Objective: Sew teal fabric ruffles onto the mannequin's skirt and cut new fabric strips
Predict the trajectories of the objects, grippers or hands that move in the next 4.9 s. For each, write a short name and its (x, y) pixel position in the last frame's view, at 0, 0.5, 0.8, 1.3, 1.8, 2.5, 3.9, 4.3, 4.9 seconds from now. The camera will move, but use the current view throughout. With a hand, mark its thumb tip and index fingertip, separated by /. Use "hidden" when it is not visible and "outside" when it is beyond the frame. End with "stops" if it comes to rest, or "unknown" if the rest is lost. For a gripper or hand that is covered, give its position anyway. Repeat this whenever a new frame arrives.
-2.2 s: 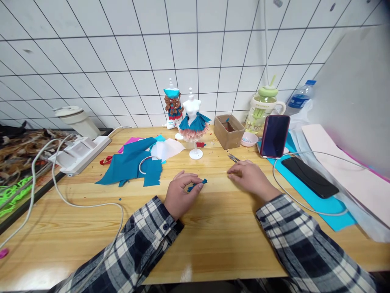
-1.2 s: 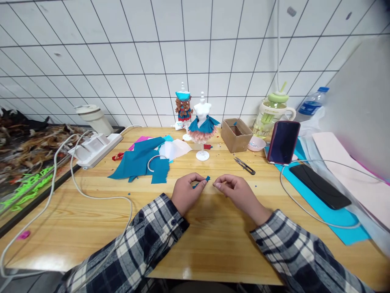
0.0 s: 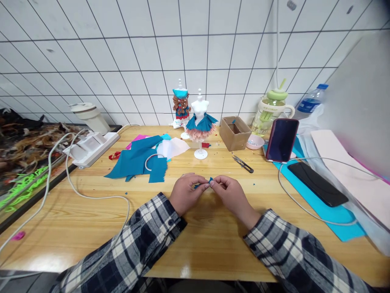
pleated teal fabric ruffle: (207, 182) (209, 180) (209, 179) (205, 176) (208, 176) (207, 177) (204, 187) (206, 184) (205, 194)
left hand: (210, 184)/(210, 186) (208, 183)/(207, 186) (208, 183)/(208, 185) (204, 178)/(204, 178) (207, 179)/(207, 181) (207, 180)/(207, 180) (202, 187)/(203, 189) (207, 185)/(206, 186) (212, 185)/(212, 192)
right hand: (211, 182)/(211, 188) (210, 184)/(212, 188) (210, 182)/(212, 187) (213, 180)/(214, 181) (209, 179)/(212, 184) (208, 181)/(212, 186) (208, 192)/(208, 196) (209, 184)/(208, 185) (211, 185)/(211, 185)

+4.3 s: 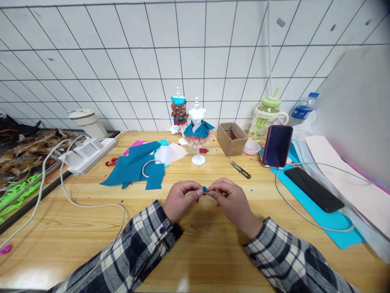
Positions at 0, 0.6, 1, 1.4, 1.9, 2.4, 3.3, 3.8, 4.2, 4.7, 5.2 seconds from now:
pleated teal fabric ruffle: (204, 191) (203, 202) (203, 200) (209, 201) (203, 197) (206, 199) (208, 198) (212, 199) (210, 197) (212, 191) (211, 190)
left hand: (205, 192)/(204, 193) (210, 192)/(210, 199) (207, 189)/(208, 195) (210, 193)/(206, 194) (205, 188)/(202, 189) (206, 191)/(203, 193) (207, 190)/(204, 192) (209, 192)/(205, 192) (208, 192)/(205, 192) (212, 198)/(210, 198) (205, 189)/(203, 193)
right hand: (207, 191)/(206, 193) (208, 192)/(209, 192) (208, 193)/(209, 193) (209, 191)/(212, 194) (210, 193)/(206, 192) (210, 194)/(209, 193) (210, 191)/(209, 188) (210, 188)/(208, 190) (207, 193)/(207, 193) (211, 187)/(211, 187) (214, 185)/(213, 187)

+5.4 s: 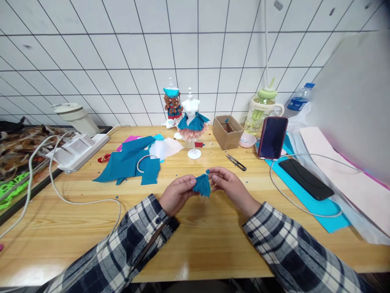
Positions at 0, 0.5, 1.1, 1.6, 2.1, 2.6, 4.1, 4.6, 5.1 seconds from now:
pleated teal fabric ruffle: (203, 185) (202, 188) (202, 187) (206, 191) (208, 186) (206, 186) (213, 178) (218, 175) (196, 141)
white mini mannequin with teal and pink skirt: (193, 123) (193, 123) (193, 123) (193, 123) (193, 123) (193, 123) (193, 123) (196, 132) (196, 144)
left hand: (198, 181)/(199, 186) (200, 187)/(202, 192) (203, 183)/(201, 185) (206, 186)/(206, 190) (205, 186)/(205, 189) (203, 184)/(202, 184) (189, 153)/(184, 146) (194, 162)/(196, 161) (196, 175)/(198, 176)
right hand: (212, 176)/(207, 173) (206, 187)/(203, 180) (204, 186)/(205, 182) (206, 182)/(206, 181) (206, 180)/(206, 179) (204, 182)/(205, 181) (213, 173)/(212, 170) (218, 164)/(217, 162) (203, 131)/(204, 131)

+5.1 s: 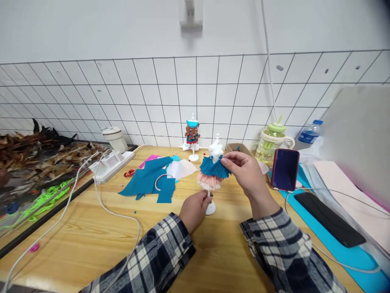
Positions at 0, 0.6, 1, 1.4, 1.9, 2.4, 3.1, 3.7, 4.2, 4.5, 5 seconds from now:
pleated teal fabric ruffle: (214, 168) (209, 167) (210, 168) (210, 168) (211, 168) (213, 167) (207, 166) (203, 166) (195, 163) (194, 167) hidden
white mini mannequin with teal and pink skirt: (213, 169) (211, 169) (211, 169) (211, 170) (211, 170) (214, 169) (206, 167) (204, 167) (196, 163) (196, 166) (207, 158)
left hand: (210, 198)/(212, 199) (210, 198)/(211, 200) (211, 198)/(211, 199) (211, 198)/(211, 200) (211, 198)/(211, 201) (211, 199)/(210, 202) (211, 198)/(212, 200) (210, 198)/(210, 200) (207, 193)/(209, 192) (203, 190)/(204, 191) (210, 179)/(210, 178)
right hand: (221, 160)/(222, 159) (217, 162)/(217, 162) (218, 162)/(218, 161) (219, 162)/(217, 163) (221, 161)/(219, 162) (221, 161)/(233, 156) (219, 163)/(218, 162) (212, 171)/(208, 167) (214, 169)/(210, 169) (226, 169)/(221, 169) (252, 186)/(249, 186)

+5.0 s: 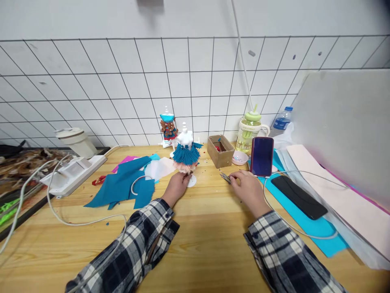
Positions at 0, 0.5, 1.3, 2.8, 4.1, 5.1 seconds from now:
rectangular teal fabric strip: (144, 194) (148, 191) (199, 212) (199, 197) (200, 193) (200, 192)
left hand: (191, 175)/(192, 174) (151, 198)/(149, 192) (203, 231)/(209, 213) (187, 196)/(191, 188) (198, 212)/(199, 214) (199, 210)/(200, 213)
right hand: (233, 177)/(230, 178) (233, 180)/(230, 181) (207, 201)/(204, 201) (204, 215)/(201, 211) (203, 211)/(203, 212) (202, 210)/(204, 211)

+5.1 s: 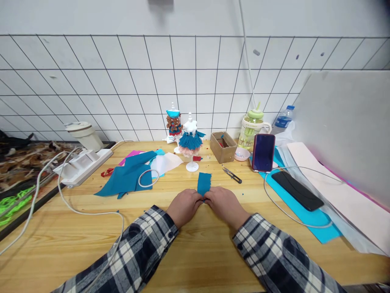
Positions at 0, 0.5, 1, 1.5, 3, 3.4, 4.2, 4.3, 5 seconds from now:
rectangular teal fabric strip: (204, 184) (202, 185) (201, 185) (201, 185) (203, 189) (205, 190) (203, 193) (203, 193) (203, 198)

